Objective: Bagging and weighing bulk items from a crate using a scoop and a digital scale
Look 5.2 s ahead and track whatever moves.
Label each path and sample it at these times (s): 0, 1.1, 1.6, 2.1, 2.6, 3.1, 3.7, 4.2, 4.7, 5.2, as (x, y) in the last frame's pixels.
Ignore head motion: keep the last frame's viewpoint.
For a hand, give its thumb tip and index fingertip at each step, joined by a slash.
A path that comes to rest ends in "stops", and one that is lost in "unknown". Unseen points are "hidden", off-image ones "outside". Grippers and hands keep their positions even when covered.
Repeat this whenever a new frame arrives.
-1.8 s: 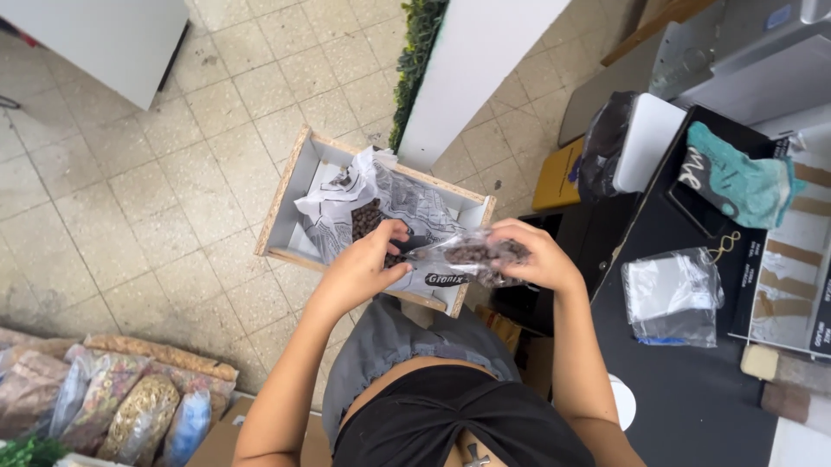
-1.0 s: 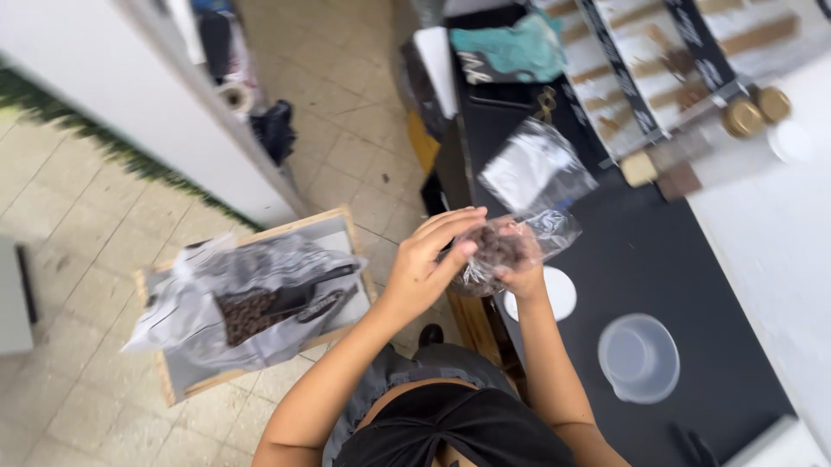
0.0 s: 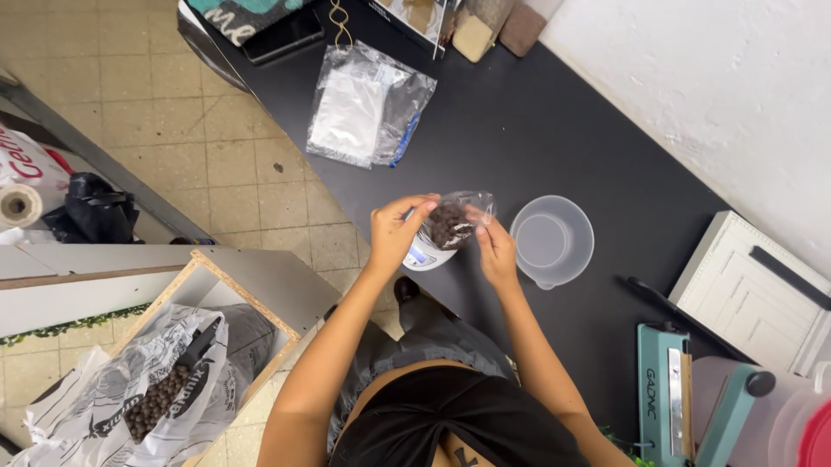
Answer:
small clear bag of chocolate cereal balls: (451, 223) (448, 223) (450, 222) (408, 225) (247, 314) (132, 397) (136, 416) (141, 410) (143, 418) (134, 414)
left hand: (435, 200)/(438, 204) (424, 251)/(433, 193) (377, 252)/(368, 199) (403, 254)/(389, 212) (280, 334)/(258, 306) (173, 420)/(141, 418) (181, 458)/(190, 451) (185, 458)/(193, 451) stops
right hand: (479, 224)/(467, 214) (435, 253)/(472, 198) (456, 262)/(493, 205) (405, 255)/(417, 194) (271, 360)/(212, 292) (151, 403)/(89, 403) (160, 395)/(125, 400) (166, 384)/(137, 390) (165, 393)/(134, 397) (153, 393)/(126, 395)

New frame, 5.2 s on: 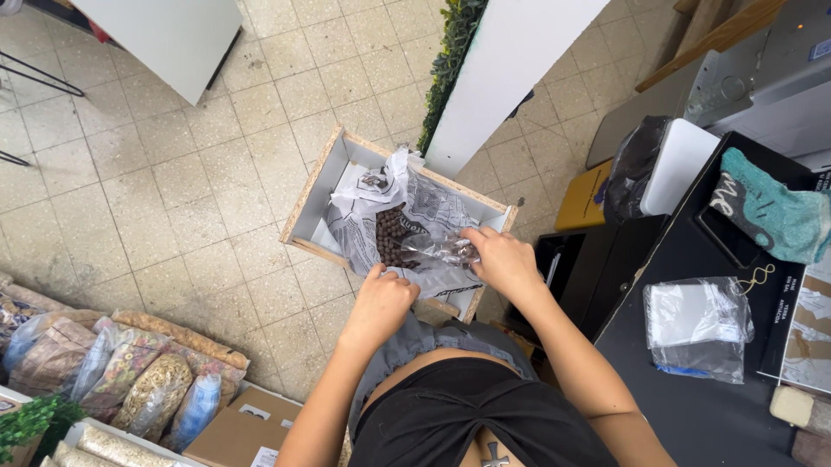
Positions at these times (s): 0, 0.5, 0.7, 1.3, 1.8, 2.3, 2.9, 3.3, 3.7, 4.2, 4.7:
small clear bag of chocolate cereal balls: (448, 249) (442, 265) (444, 262) (445, 258) (441, 260) (470, 259) (538, 287) (675, 400) outside outside (676, 466)
left hand: (405, 295)/(410, 297) (406, 293)/(411, 297) (409, 296)/(411, 294) (408, 256)/(407, 232) (397, 265)/(399, 241) (399, 273)/(397, 268) (501, 279)/(513, 239) (718, 384)/(729, 376) outside (723, 463)/(741, 454) (694, 430)/(708, 427)
right hand: (475, 263)/(463, 239) (471, 274)/(461, 251) (470, 273)/(463, 251) (471, 275)/(465, 251) (470, 278)/(464, 254) (487, 274)/(481, 249) (529, 308)/(537, 274) (619, 394)/(651, 374) (664, 456)/(689, 448) outside outside

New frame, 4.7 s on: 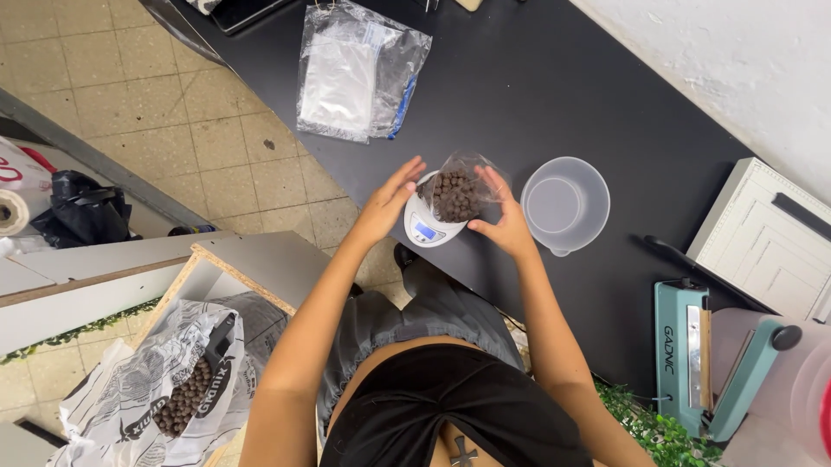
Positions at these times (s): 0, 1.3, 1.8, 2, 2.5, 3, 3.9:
small clear bag of chocolate cereal balls: (457, 195) (443, 185) (349, 259) (276, 303) (188, 372) (190, 387) (196, 400)
left hand: (412, 183)/(420, 156) (431, 217)/(421, 176) (341, 293)/(309, 250) (274, 330)/(227, 293) (219, 411)/(158, 420) (225, 447)/(230, 446) (219, 458)/(227, 456)
right hand: (461, 226)/(488, 165) (427, 217)/(449, 156) (346, 282)/(323, 222) (295, 347)/(244, 295) (199, 379)/(148, 383) (196, 370)/(175, 378) (184, 395)/(184, 397)

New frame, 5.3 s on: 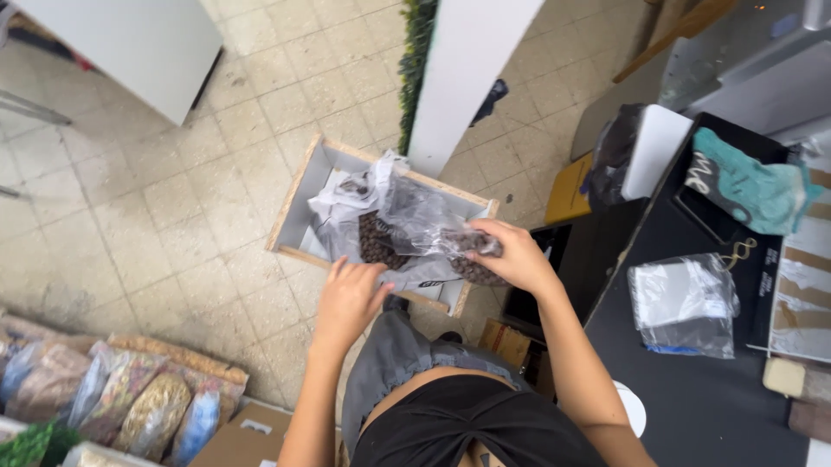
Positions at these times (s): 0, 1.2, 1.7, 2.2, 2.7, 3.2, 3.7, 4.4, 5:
small clear bag of chocolate cereal balls: (465, 249) (670, 442) (655, 434) (652, 433) (652, 433) (652, 433) (652, 433) (652, 433) (753, 461)
left hand: (391, 288)/(386, 269) (695, 422)/(696, 425) (659, 411)/(668, 408) (644, 380)/(672, 370) (572, 311)/(588, 296) (562, 309)/(576, 301) (523, 287)/(518, 289) (412, 261)/(399, 244) (421, 258)/(392, 256)
right hand: (471, 255)/(466, 224) outside/(701, 451) outside/(696, 456) outside outside outside (623, 431)/(624, 420) outside/(684, 453) outside

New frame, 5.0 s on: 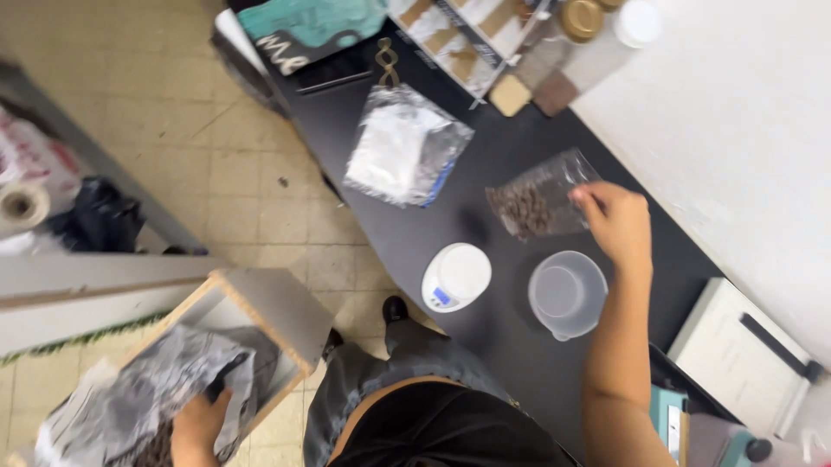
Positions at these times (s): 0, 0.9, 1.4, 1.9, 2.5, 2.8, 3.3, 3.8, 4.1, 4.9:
small clear bag of chocolate cereal balls: (535, 204) (555, 126) (559, 119) stops
stack of flat plastic bags: (388, 153) (388, 153) (388, 153) (383, 157) (405, 202) (407, 202) (406, 204) (407, 204) stops
left hand: (230, 387)/(215, 412) (225, 385)/(207, 391) (227, 385)/(204, 390) (231, 367)/(223, 381) (410, 262)/(409, 236) stops
right hand: (578, 194)/(576, 198) (608, 95)/(600, 92) (604, 93)/(608, 74) (395, 162)/(401, 117) (421, 206)/(427, 197) (433, 185)/(437, 172) (431, 185)/(430, 186) (437, 178)/(429, 172) (435, 184)/(429, 176) (481, 124)/(477, 124)

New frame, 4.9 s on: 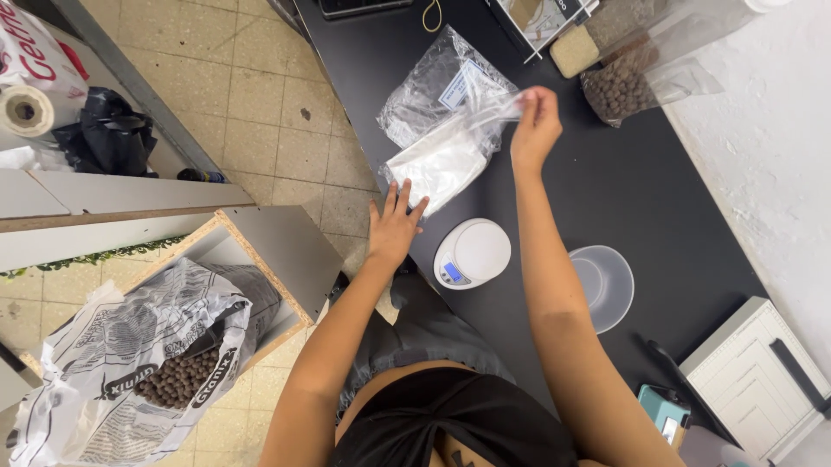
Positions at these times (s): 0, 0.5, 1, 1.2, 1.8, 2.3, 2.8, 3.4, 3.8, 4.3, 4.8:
single empty clear plastic bag: (474, 127) (415, 249) (261, 307) (195, 338) (119, 419) (125, 418) (109, 404) (124, 386) (155, 361) (157, 403) (164, 392)
left hand: (419, 230)/(426, 200) (349, 214)/(386, 198) (197, 355)/(191, 341) (130, 410)/(135, 399) (79, 450)/(83, 465) (110, 441)/(115, 456) (122, 432)/(99, 439) (116, 426)/(95, 433) (146, 410)/(156, 416) (150, 429)/(160, 421) (169, 421)/(176, 415)
right hand: (533, 90)/(528, 89) (442, 197)/(435, 196) (294, 251)/(295, 245) (235, 276)/(229, 265) (129, 370)/(135, 359) (125, 388)/(122, 381) (125, 379)/(108, 368) (165, 376)/(163, 375) (193, 385)/(173, 365) (167, 373)/(162, 383) (199, 335)/(182, 309)

